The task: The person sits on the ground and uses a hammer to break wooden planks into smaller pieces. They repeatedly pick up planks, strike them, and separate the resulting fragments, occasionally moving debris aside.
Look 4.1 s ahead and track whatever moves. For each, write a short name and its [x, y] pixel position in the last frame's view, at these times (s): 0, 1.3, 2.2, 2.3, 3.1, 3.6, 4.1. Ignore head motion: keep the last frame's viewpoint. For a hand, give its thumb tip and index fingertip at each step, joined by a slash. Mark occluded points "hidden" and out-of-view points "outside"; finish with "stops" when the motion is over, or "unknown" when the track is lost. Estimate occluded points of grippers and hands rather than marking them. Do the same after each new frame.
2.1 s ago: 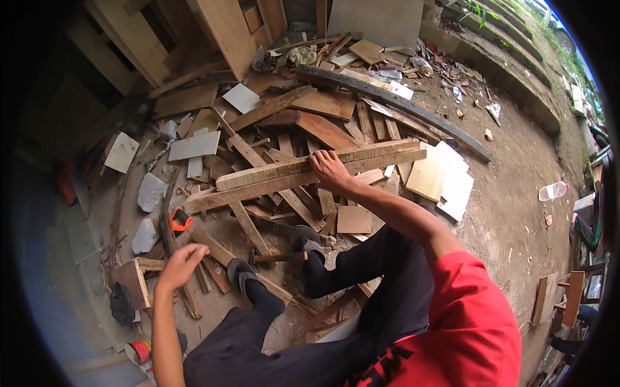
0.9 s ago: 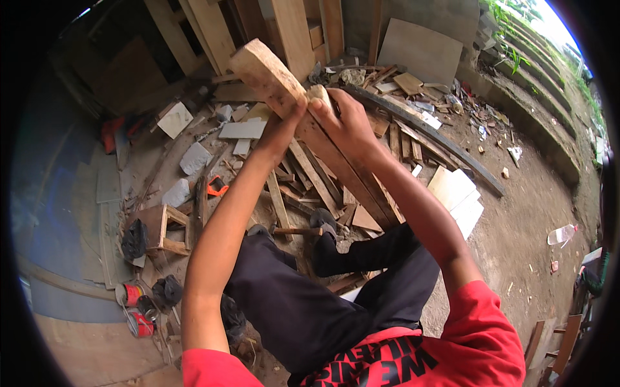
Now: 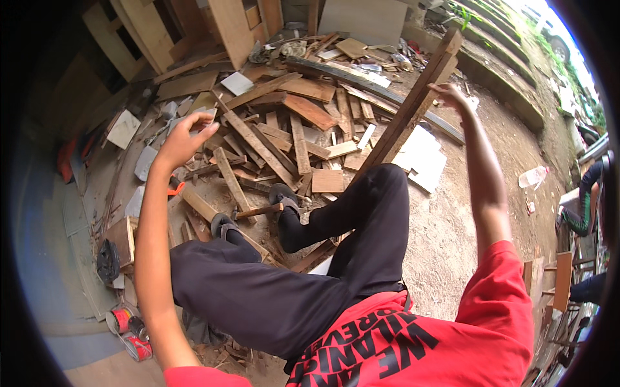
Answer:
pair of light wooden beams: [407, 116] [422, 139] stops
wooden-handled claw hammer: [257, 211] [257, 211] [250, 213] [257, 210] [281, 209] hidden hidden
short flat light plank: [208, 211] [223, 218] [212, 192] stops
left hand: [214, 128]/[212, 120] [150, 240]/[151, 236] [162, 222]/[162, 216] [166, 214]/[166, 207] [253, 134]/[250, 128] [307, 105]/[300, 95] [337, 92]/[332, 86]
right hand: [428, 87]/[432, 91] [257, 261]/[268, 241] [253, 216]/[259, 199] [264, 203]/[271, 186] [302, 127]/[320, 118] [393, 124]/[404, 125] [412, 114]/[419, 114]

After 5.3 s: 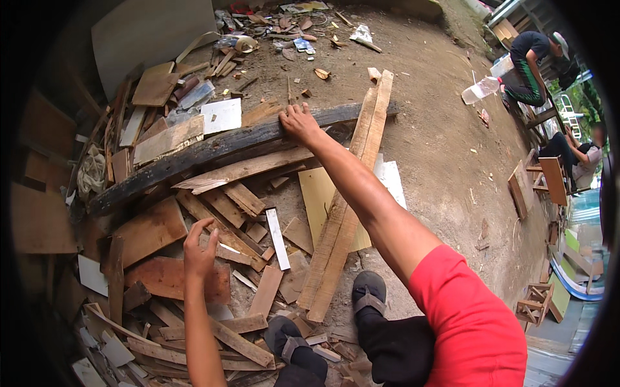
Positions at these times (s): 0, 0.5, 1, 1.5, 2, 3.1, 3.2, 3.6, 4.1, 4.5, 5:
long weathered beam with end blocks: [237, 141] [258, 139] [273, 146] [242, 115] [260, 207] outside outside outside outside outside [213, 378]
left hand: [215, 232]/[212, 221] [164, 181]/[185, 186] [185, 155]/[191, 154] [130, 159]/[150, 135] [89, 367]/[95, 294] unknown
right hand: [288, 124]/[284, 114] [290, 132]/[289, 116] [317, 141]/[317, 125] [324, 105]/[325, 84] [372, 220]/[407, 161] outside outside outside [258, 385]/outside [222, 372]/[198, 365] [249, 360]/[226, 365]

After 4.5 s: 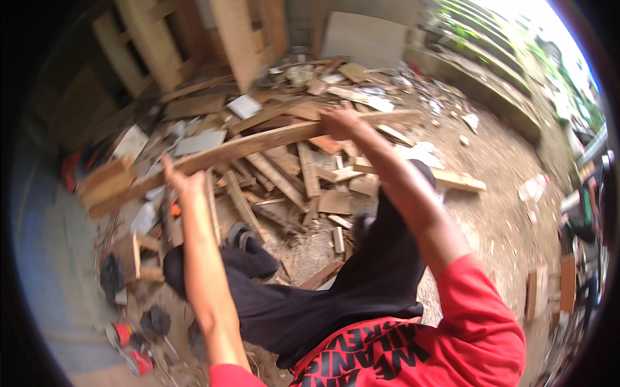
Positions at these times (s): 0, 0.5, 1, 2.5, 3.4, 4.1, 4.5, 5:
long weathered beam with end blocks: [262, 141] [274, 177] [253, 190] [270, 209] [270, 209] [264, 217] [269, 224] [270, 223]
wooden-handled claw hammer: hidden hidden [239, 252] [246, 256] [248, 226] [243, 185] [236, 208] [257, 176]
left hand: [165, 151]/[183, 145] [188, 201]/[199, 197] [186, 211]/[198, 206] [256, 254]/[249, 259] [231, 228]/[244, 235] [227, 212]/[223, 216] [229, 218]/[229, 221] [229, 218]/[230, 221]
right hand: [337, 129]/[332, 120] [330, 160]/[325, 146] [314, 174]/[308, 155] [315, 221]/[315, 213] [268, 231]/[271, 224] [260, 197]/[266, 193] [252, 213]/[255, 205] [255, 190]/[267, 196]

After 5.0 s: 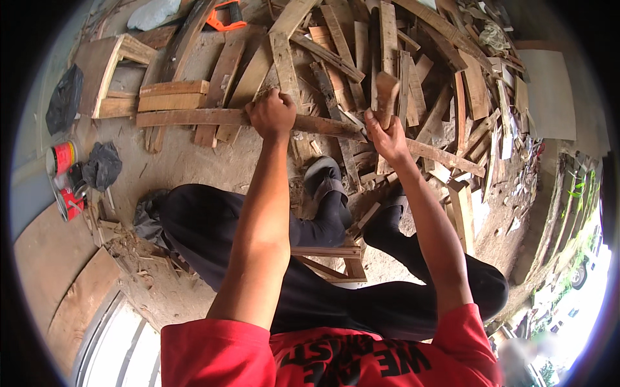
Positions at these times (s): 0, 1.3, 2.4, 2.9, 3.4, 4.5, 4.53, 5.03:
long weathered beam with end blocks: [320, 126] [319, 126] [323, 133] [322, 130] [317, 127] [321, 130] [324, 131] [340, 137]
wooden-handled claw hammer: [385, 104] [382, 135] [318, 168] [316, 126] [433, 143] [441, 153] [446, 156] [482, 136]
left hand: [281, 95]/[278, 98] [280, 97]/[277, 102] [280, 100]/[278, 105] [280, 98]/[278, 104] [283, 98]/[280, 101] [286, 99]/[283, 103] [286, 99]/[283, 103] [347, 111]/[346, 99]
right hand: [362, 113]/[366, 132] [364, 139]/[366, 146] [327, 163]/[331, 157] [322, 136]/[329, 134] [411, 135]/[410, 147] [412, 141]/[412, 156] [422, 144]/[423, 158] [452, 126]/[454, 146]

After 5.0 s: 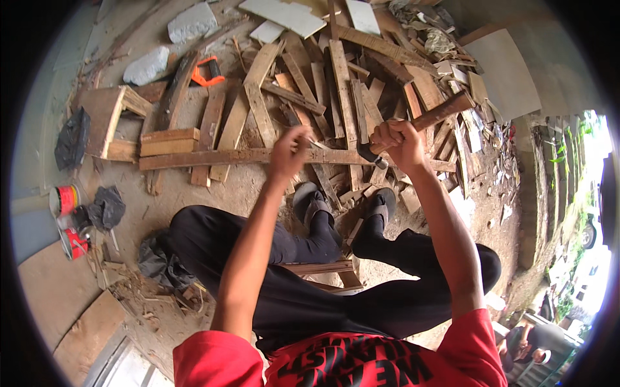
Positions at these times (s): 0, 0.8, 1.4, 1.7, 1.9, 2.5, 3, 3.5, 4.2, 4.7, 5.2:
long weathered beam with end blocks: [310, 156] [310, 156] [292, 156] [289, 158] [284, 158] [290, 156] [279, 156] [301, 158] [291, 150] [311, 153] [311, 153]
wooden-handled claw hammer: [419, 123] [318, 145] [315, 136] [332, 133] [300, 136] [299, 140] [271, 145] [437, 166] [361, 147] [313, 144] [331, 146]
left hand: [309, 136]/[308, 128] [269, 174]/[272, 182] [257, 131]/[243, 126] [252, 135]/[244, 131] [255, 136]/[249, 130] [258, 136]/[252, 132] [258, 138]/[253, 134] [260, 138]/[257, 134] [269, 157]/[253, 139] [288, 159]/[280, 150] [301, 148]/[296, 143]
right hand: [393, 124]/[401, 140] [319, 166]/[332, 168] [311, 150]/[315, 153] [319, 145]/[329, 155] [298, 151]/[296, 145] [292, 156]/[308, 159] [272, 142]/[287, 156] [449, 144]/[443, 166] [384, 92]/[376, 114] [371, 99]/[352, 115] [392, 125]/[371, 136]

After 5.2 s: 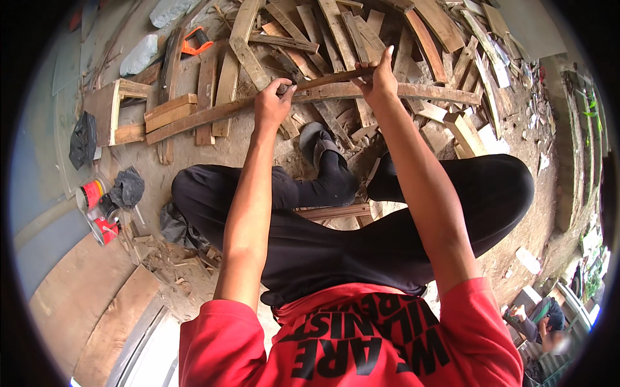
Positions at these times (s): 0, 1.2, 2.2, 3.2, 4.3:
long weathered beam with end blocks: [318, 93] [318, 93] [312, 106] [310, 98] [390, 97]
wooden-handled claw hammer: [327, 79] [326, 79] [320, 96] [279, 113] [367, 127]
left hand: [295, 87]/[290, 83] [290, 102]/[284, 79] [273, 121]/[259, 101] [264, 112]/[253, 92] [369, 101]/[368, 102]
right hand: [392, 49]/[372, 65] [360, 52]/[357, 63] [344, 99]/[338, 108] [275, 147]/[292, 127] [369, 175]/[374, 142]

